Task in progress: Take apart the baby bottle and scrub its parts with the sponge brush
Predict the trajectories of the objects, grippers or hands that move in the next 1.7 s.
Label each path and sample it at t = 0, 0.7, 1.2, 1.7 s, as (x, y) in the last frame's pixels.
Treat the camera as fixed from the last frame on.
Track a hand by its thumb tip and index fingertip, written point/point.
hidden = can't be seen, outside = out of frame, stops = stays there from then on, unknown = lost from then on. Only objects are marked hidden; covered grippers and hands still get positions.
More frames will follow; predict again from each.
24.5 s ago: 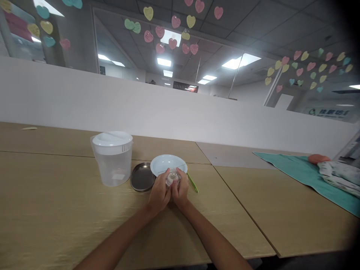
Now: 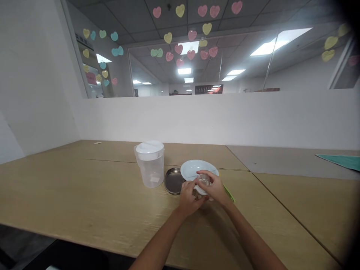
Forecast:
left hand: (208, 197)/(201, 182) (205, 195)/(196, 176) (205, 195)/(198, 178) (205, 195)/(199, 179)
right hand: (198, 180)/(198, 173) (200, 183)/(203, 174) (204, 185)/(202, 171) (200, 185)/(201, 173)

